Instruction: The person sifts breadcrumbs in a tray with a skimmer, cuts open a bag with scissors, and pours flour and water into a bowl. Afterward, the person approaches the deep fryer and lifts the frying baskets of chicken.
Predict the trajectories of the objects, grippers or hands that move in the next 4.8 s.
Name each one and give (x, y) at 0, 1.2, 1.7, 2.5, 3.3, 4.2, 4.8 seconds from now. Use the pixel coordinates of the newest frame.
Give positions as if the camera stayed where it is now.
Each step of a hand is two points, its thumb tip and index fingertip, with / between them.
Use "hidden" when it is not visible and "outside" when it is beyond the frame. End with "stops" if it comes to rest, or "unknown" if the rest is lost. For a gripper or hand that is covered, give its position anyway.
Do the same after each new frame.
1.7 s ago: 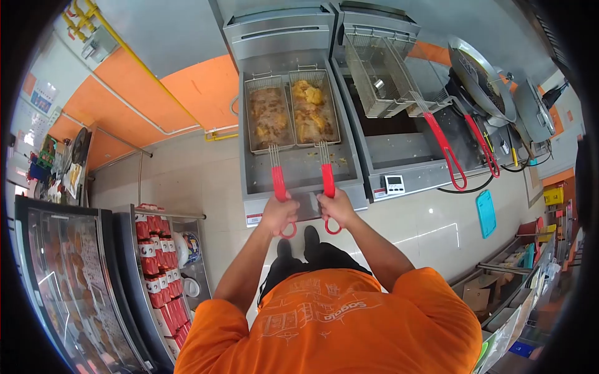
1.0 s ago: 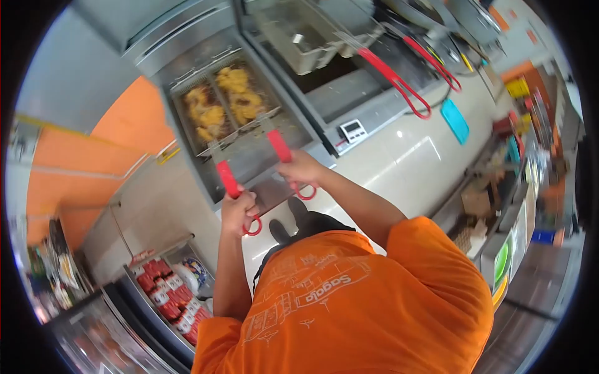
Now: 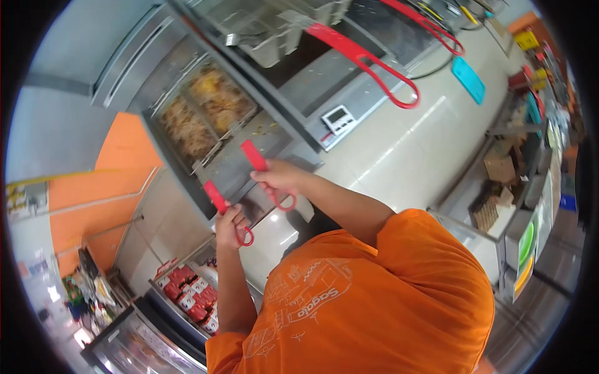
red-handled fry basket with chicken: (189, 134) (174, 145) (173, 149) (167, 159) stops
red-handled fry basket with chicken: (222, 101) (210, 106) (210, 111) (200, 117) stops

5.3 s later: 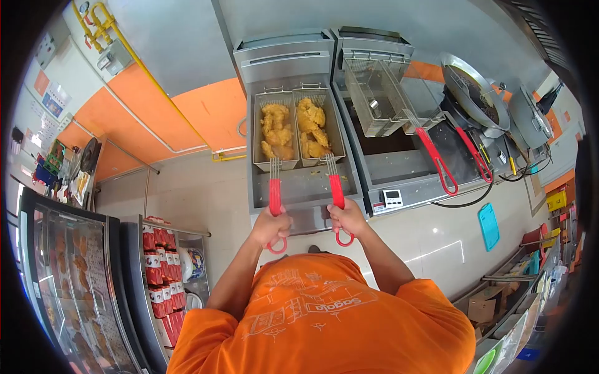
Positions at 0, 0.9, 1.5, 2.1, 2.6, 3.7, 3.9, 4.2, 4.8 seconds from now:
red-handled fry basket with chicken: (275, 132) (270, 110) (280, 131) (278, 142) hidden hidden hidden hidden hidden
steel fryer cabinet door: hidden hidden hidden hidden (234, 270) (234, 270) (234, 270) (234, 270) (255, 262)
left hand: (290, 219)/(283, 212) (289, 214)/(281, 199) (294, 215)/(290, 201) (277, 214)/(287, 216) (273, 304)/(281, 301) unknown
right hand: (329, 207)/(333, 209) (340, 194)/(344, 197) (329, 198)/(330, 199) (356, 221)/(348, 220) (347, 293)/(340, 296) unknown

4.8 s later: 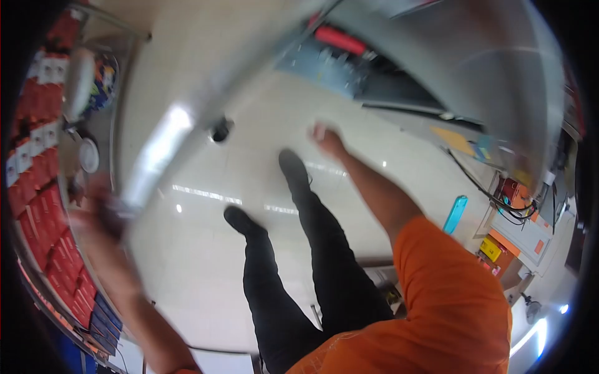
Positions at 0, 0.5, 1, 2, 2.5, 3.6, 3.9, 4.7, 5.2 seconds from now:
steel fryer cabinet door: (206, 93) (314, 122) hidden hidden hidden hidden hidden hidden hidden
left hand: (68, 218)/(91, 183) (417, 236)/(417, 230) (471, 162)/(459, 155) unknown
right hand: (307, 132)/(314, 133) (400, 281)/(396, 279) (460, 249)/(454, 243) (566, 172)/(562, 162) (546, 189)/(551, 180) unknown

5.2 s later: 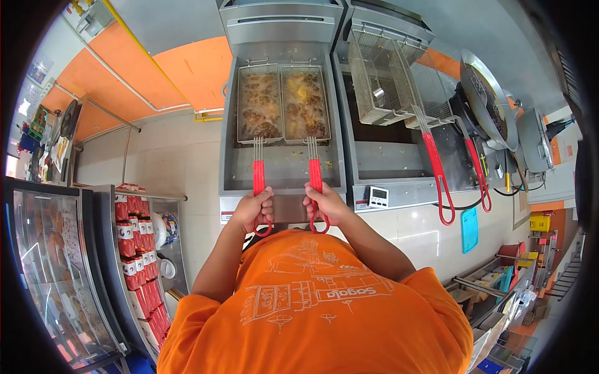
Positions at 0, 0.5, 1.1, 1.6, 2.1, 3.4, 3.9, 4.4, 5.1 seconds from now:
red-handled fry basket with chicken: (259, 107) (260, 106) (260, 106) (260, 106) hidden hidden (260, 107) (259, 108) (280, 112)

